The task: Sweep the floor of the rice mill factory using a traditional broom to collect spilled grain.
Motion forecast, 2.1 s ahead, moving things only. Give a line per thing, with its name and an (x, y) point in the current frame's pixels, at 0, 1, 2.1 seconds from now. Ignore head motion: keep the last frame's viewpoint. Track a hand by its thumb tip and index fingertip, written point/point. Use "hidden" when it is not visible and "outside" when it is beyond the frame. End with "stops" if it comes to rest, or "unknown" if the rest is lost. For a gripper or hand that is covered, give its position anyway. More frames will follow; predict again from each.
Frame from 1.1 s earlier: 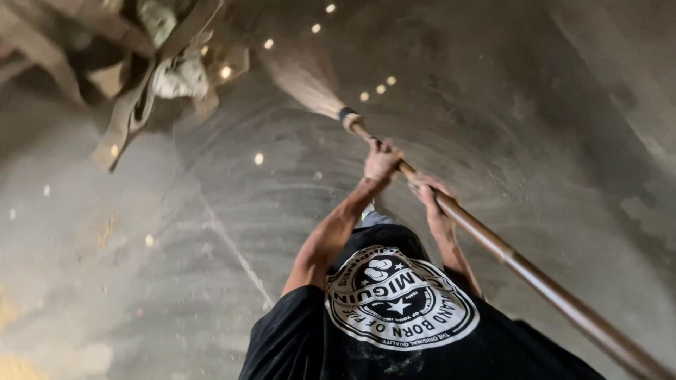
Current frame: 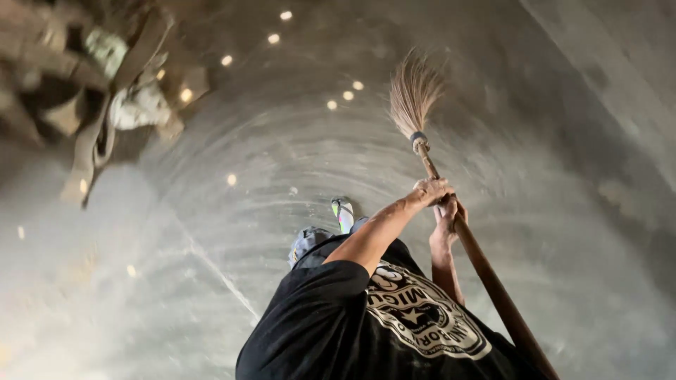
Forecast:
long-handled straw broom: (458, 220) (248, 212) (178, 237)
left hand: (447, 195)/(452, 192) (202, 239)/(198, 230) (178, 222)/(169, 214)
right hand: (455, 200)/(455, 197) (191, 240)/(191, 235) (124, 280)/(122, 279)

